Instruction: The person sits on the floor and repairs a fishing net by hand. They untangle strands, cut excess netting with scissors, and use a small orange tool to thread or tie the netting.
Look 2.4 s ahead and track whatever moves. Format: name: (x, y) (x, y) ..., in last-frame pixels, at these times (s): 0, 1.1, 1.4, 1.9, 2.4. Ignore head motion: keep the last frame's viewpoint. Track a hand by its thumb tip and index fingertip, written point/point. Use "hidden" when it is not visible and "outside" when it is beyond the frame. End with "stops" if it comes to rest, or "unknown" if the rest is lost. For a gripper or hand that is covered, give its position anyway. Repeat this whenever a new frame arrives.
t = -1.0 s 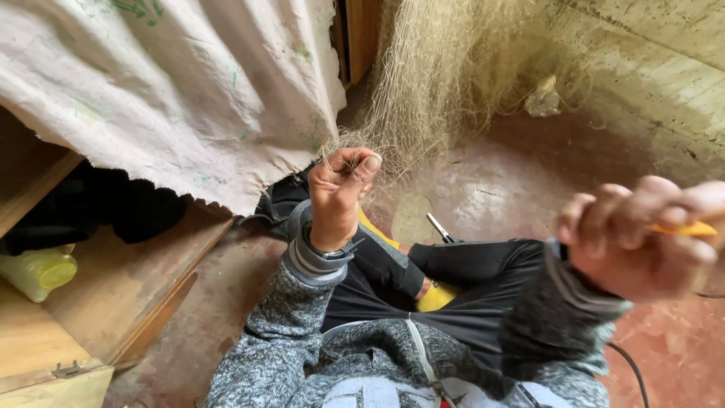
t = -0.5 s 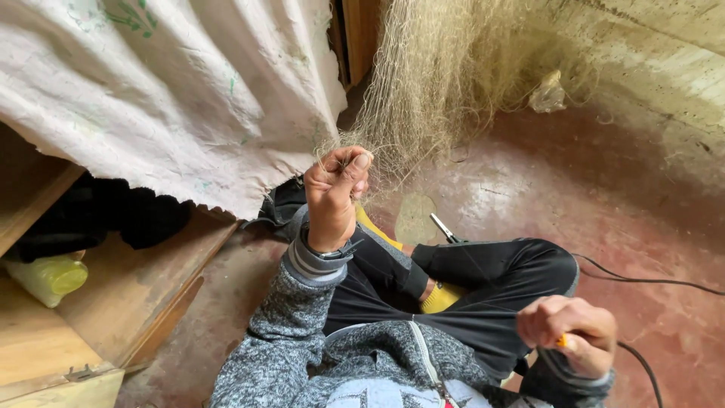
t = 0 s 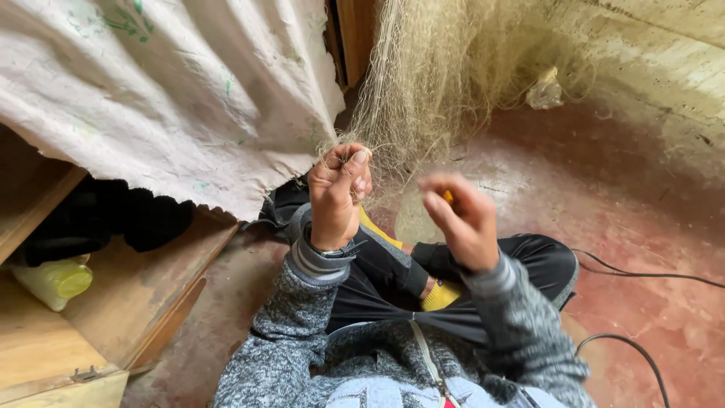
small orange netting needle: (447, 197) (386, 118) (387, 122) (388, 132) (389, 133)
pale fishing net: (417, 79) (400, 62) (405, 63) stops
left hand: (361, 153)/(368, 154) (349, 144)/(349, 142) (353, 150)/(353, 150) (353, 153)/(354, 149) (356, 153)/(358, 154)
right hand: (422, 198)/(417, 187) (369, 126)/(370, 133) (369, 127)/(368, 133) (369, 136)/(367, 140) (368, 139)/(366, 143)

